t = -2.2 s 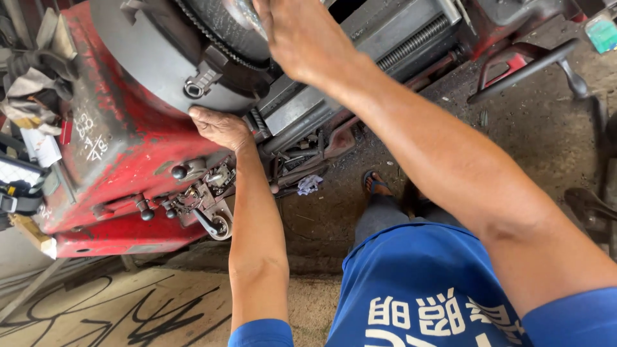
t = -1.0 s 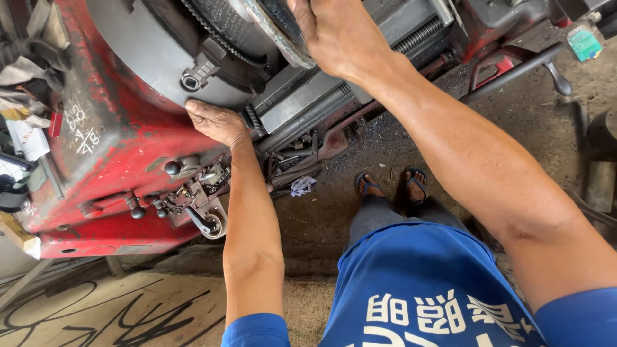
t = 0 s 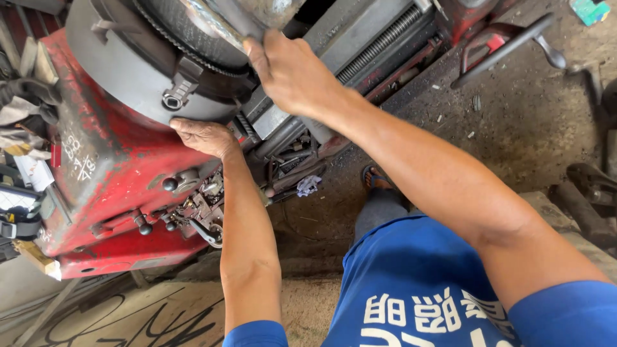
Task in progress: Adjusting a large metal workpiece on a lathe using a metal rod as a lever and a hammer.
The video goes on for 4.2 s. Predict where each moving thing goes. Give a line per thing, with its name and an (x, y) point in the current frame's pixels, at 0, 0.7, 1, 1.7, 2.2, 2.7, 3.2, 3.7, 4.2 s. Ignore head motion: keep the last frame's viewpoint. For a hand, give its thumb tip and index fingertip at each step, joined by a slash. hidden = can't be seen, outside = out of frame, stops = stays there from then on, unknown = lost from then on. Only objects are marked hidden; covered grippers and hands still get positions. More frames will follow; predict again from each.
steel hammer with metal handle: (265, 48) (251, 34) (252, 36) (257, 49) (262, 44) (273, 49) (282, 56) (293, 62) (307, 66)
large flanged metal workpiece: (227, 17) (216, 13) (210, 19) (211, 20) (210, 23) (213, 26) (214, 32) (220, 34) (223, 35)
left hand: (171, 126)/(191, 118) (173, 127)/(193, 132) (172, 127)/(191, 130) (172, 127)/(190, 131) (172, 128)/(190, 122) (174, 127)/(184, 118) (173, 129)/(191, 126) stops
right hand: (245, 39)/(261, 64) (236, 27)/(253, 56) (228, 23)/(251, 56) (245, 38)/(255, 70) (247, 38)/(259, 69) (259, 49)/(270, 77) (278, 58)/(285, 80) (288, 71)/(298, 93) (302, 81)/(323, 92)

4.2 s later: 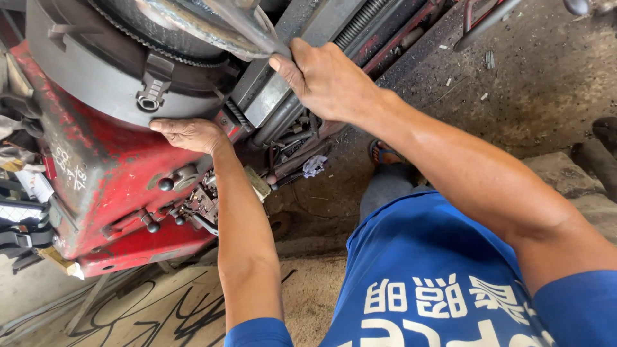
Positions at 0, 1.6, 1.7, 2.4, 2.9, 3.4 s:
steel hammer with metal handle: (278, 48) (349, 98) (320, 80) (285, 53) (267, 57) (273, 50)
round gray lathe chuck: (133, 66) hidden (130, 68) (125, 72) (121, 69) (123, 75)
large flanged metal workpiece: (193, 19) hidden (198, 21) (184, 20) (173, 13) (170, 18)
right hand: (273, 67)/(301, 76) (356, 110)/(372, 127) (326, 92)/(345, 110) (287, 66)/(308, 86) (266, 66)/(294, 88) (277, 51)/(312, 81)

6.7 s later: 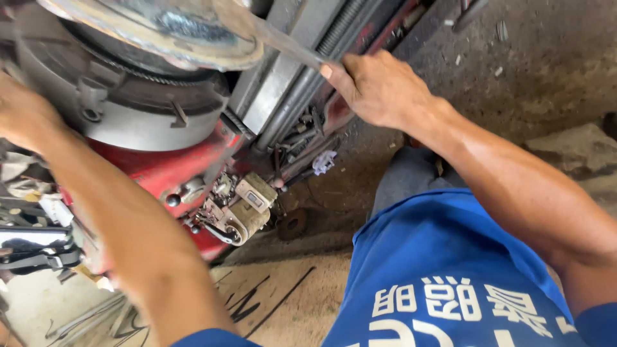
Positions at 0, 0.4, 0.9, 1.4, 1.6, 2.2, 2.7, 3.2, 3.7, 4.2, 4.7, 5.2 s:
steel hammer with metal handle: (318, 62) (281, 39) (280, 45) (254, 28) (233, 17) (231, 25) (256, 31) (290, 45) (281, 47) (285, 54) (279, 45) (283, 34)
round gray lathe chuck: (123, 94) (123, 90) (124, 98) (118, 90) (118, 88) (121, 93) (123, 93) (122, 88) (123, 92) (126, 92) (118, 88) (116, 79)
large flanged metal workpiece: (159, 27) (154, 21) (153, 33) (148, 22) (144, 21) (149, 26) (156, 26) (161, 26) (164, 33) (171, 35) (168, 29) (169, 21)
left hand: (5, 87)/(37, 95) (33, 102)/(60, 101) (46, 120)/(25, 97) (7, 69)/(36, 74) (9, 67)/(34, 74) (8, 70)/(37, 77) (11, 70)/(39, 79) (13, 68)/(33, 69) (11, 70)/(36, 76) (15, 72)/(36, 85) (11, 62)/(19, 54) (9, 65)/(24, 64)
right hand: (322, 67)/(357, 93) (280, 46)/(322, 71) (279, 49)/(324, 69) (253, 31)/(305, 64) (234, 26)/(285, 55) (223, 29)/(278, 56) (253, 41)/(299, 62) (291, 53)/(333, 68) (281, 54)/(326, 66) (282, 58)/(328, 72) (280, 54)/(325, 70) (281, 49)/(324, 55)

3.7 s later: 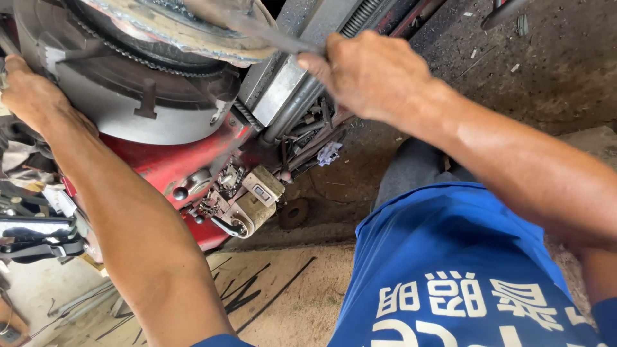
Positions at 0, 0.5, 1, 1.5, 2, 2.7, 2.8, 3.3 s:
steel hammer with metal handle: (304, 49) (307, 57) (301, 47) (307, 36) (313, 46) (333, 41) (318, 41) (298, 37)
round gray lathe chuck: (129, 83) (132, 83) (125, 80) (122, 69) (131, 80) (128, 80) (129, 81) (129, 86)
large flanged metal workpiece: (174, 21) (181, 24) (178, 18) (180, 9) (190, 21) outside outside (162, 10)
left hand: (13, 57)/(39, 64) (17, 59)/(39, 73) (14, 51)/(21, 41) (11, 53)/(26, 50) (14, 55)/(38, 53) (34, 92)/(69, 105) (47, 101)/(90, 113) (31, 71)/(61, 75)
right hand: (304, 57)/(349, 70) (304, 62)/(351, 77) (302, 57)/(347, 75) (305, 53)/(347, 59) (308, 61)/(350, 70) (334, 52)/(367, 81) (328, 55)/(358, 72) (296, 48)/(348, 60)

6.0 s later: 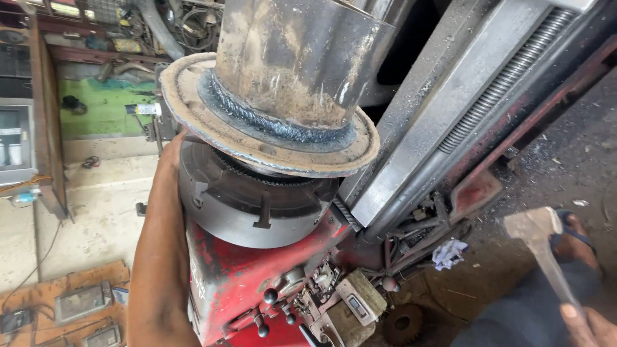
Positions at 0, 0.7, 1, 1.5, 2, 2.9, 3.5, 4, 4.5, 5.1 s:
steel hammer with metal handle: (564, 289) (375, 163) (385, 151) (406, 153) (401, 154) (420, 148) (409, 143) (387, 153) (398, 144) (376, 149)
round gray lathe chuck: (256, 198) (256, 182) (257, 182) (261, 182) (263, 181) (255, 181) (255, 177) (246, 182) (251, 180) (254, 178)
large flanged metal workpiece: (275, 101) (287, 96) (287, 105) (292, 111) (294, 114) (287, 114) (289, 114) (276, 113) (283, 110) (289, 109)
left hand: (193, 115)/(191, 126) (186, 138)/(200, 143) (185, 142)/(195, 152) (182, 153)/(196, 159) (186, 161)/(200, 155) (180, 168)/(196, 175) (182, 176)/(206, 182) (206, 221)/(211, 211) (198, 206)/(218, 197) (181, 171)/(204, 178)
right hand: (566, 301)/(559, 329) (384, 177)/(424, 193) (387, 165)/(451, 181) (397, 167)/(465, 186) (401, 170)/(469, 185) (419, 161)/(492, 167) (402, 163)/(474, 163) (383, 166)/(459, 175) (394, 156)/(461, 164) (369, 159)/(428, 186)

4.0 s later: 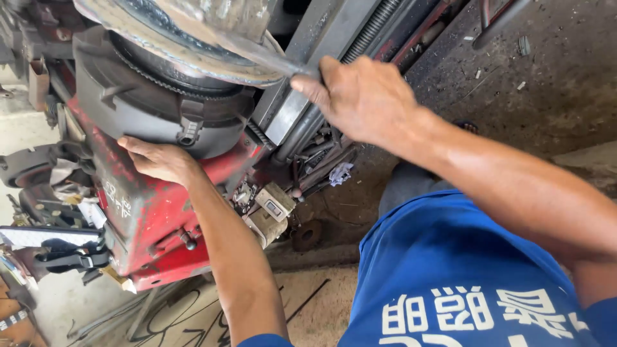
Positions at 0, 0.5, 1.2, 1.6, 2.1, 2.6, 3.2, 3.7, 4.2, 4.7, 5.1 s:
steel hammer with metal handle: (297, 70) (305, 64) (290, 66) (267, 60) (275, 58) (291, 73) (309, 86) (327, 85) (329, 79) (314, 77) (321, 92)
round gray lathe chuck: (162, 104) (168, 102) (168, 101) (165, 104) (165, 99) (171, 103) (166, 106) (162, 107) (163, 109) (173, 111) (170, 112)
large flanged metal workpiece: (188, 31) (196, 29) (200, 29) (187, 26) (187, 20) (195, 19) (188, 21) (185, 24) (186, 32) (216, 52) (212, 52)
left hand: (124, 141)/(123, 134) (112, 125)/(130, 120) (78, 88)/(107, 98) (75, 92)/(95, 96) (79, 84)/(92, 89) (81, 81)/(90, 86) (81, 81)/(83, 83) (76, 79)/(86, 79) (77, 83)/(67, 69) (84, 100)/(93, 101) (84, 114)/(95, 108)
right hand: (295, 79)/(342, 89) (302, 73)/(344, 82) (285, 73)/(324, 96) (266, 72)/(306, 85) (274, 72)/(312, 80) (291, 87)/(331, 92) (307, 96)/(344, 100) (327, 99)/(357, 105) (326, 98)/(360, 99) (310, 88)/(350, 95) (323, 104)/(344, 116)

